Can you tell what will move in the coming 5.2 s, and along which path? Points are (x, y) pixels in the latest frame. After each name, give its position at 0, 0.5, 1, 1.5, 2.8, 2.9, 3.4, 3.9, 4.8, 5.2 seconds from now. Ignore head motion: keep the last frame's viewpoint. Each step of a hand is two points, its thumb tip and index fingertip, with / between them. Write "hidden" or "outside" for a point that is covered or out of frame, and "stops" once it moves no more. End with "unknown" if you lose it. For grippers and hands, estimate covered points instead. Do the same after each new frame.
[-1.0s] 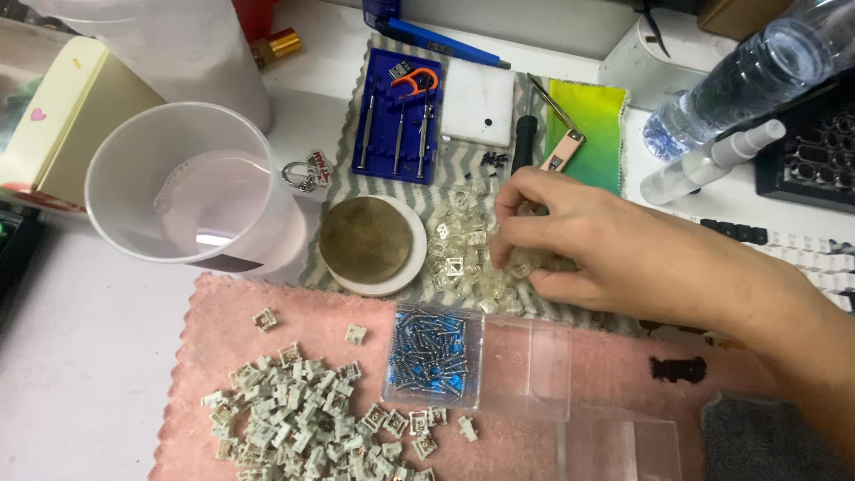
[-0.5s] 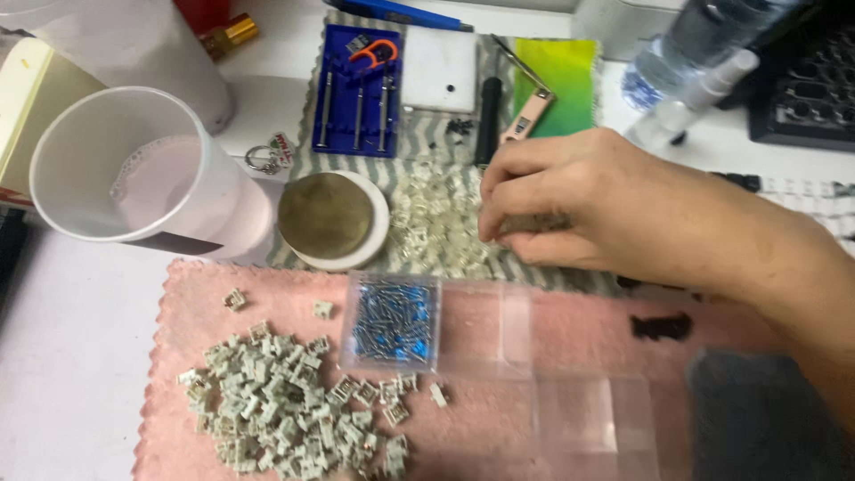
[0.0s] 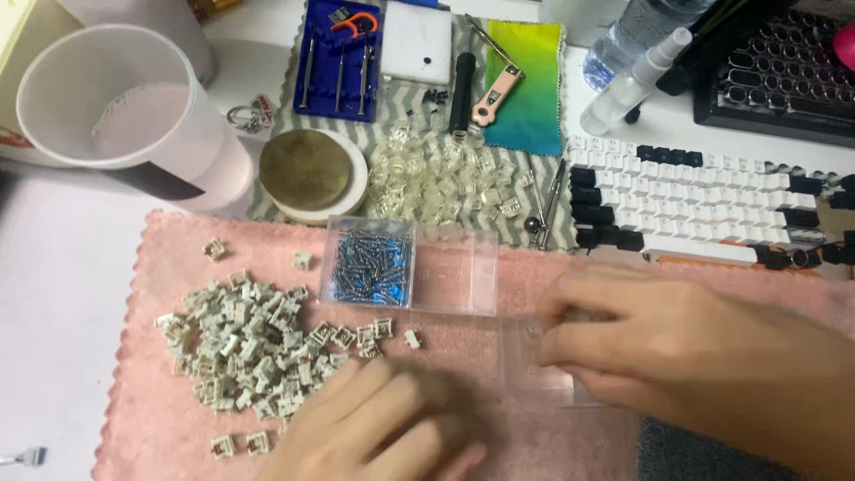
bunch of clear switch housings: (554, 350) (544, 376) (543, 355) stops
bunch of clear switch housings: (461, 176) (461, 176) (461, 176) (461, 176) (463, 178) (461, 179) (470, 182) (495, 173) (474, 174) (463, 175)
bunch of clear switch housings: (403, 174) (403, 174) (403, 174) (403, 174) (411, 183) (411, 184) (426, 188) (453, 170) (429, 160) (418, 163)
left hand: (489, 442)/(458, 435) (427, 417)/(432, 388) (516, 456)/(472, 368) (560, 413)/(580, 396) (396, 132)/(412, 130) (393, 136)/(420, 140) (410, 142)/(433, 155) (460, 224)/(455, 152) (461, 208)/(428, 168) (439, 224)/(441, 181)
right hand: (563, 374)/(541, 376) (576, 428)/(536, 381) (607, 296)/(573, 258) (488, 239)/(472, 153) (454, 150)/(439, 126) (463, 146)/(446, 143) (482, 177)/(452, 155) (482, 237)/(462, 144) (473, 217)/(455, 172) (466, 217)/(454, 192)

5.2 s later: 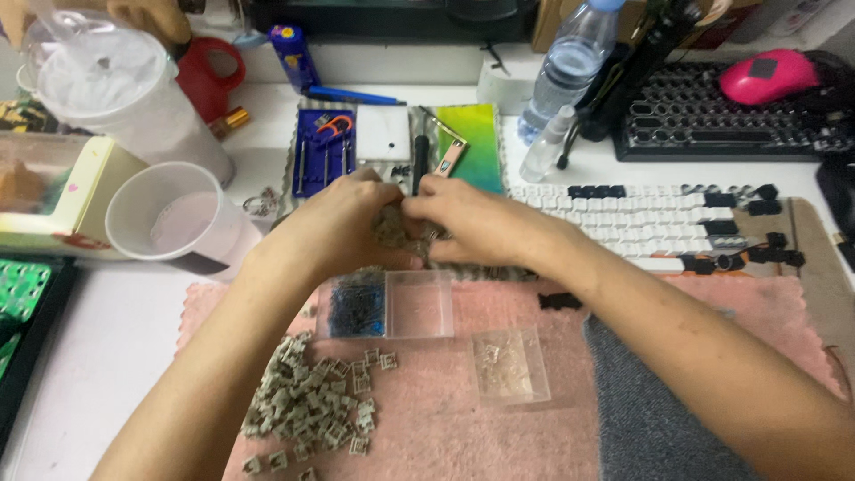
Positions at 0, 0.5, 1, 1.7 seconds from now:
bunch of clear switch housings: (425, 230) (448, 220) (507, 372) (504, 366)
left hand: (410, 269)/(408, 236) (414, 270)/(406, 227) (416, 254)/(409, 236) (412, 237)/(406, 222)
right hand: (431, 262)/(419, 244) (442, 251)/(440, 244) (523, 374)/(499, 374) (529, 420)/(485, 333)

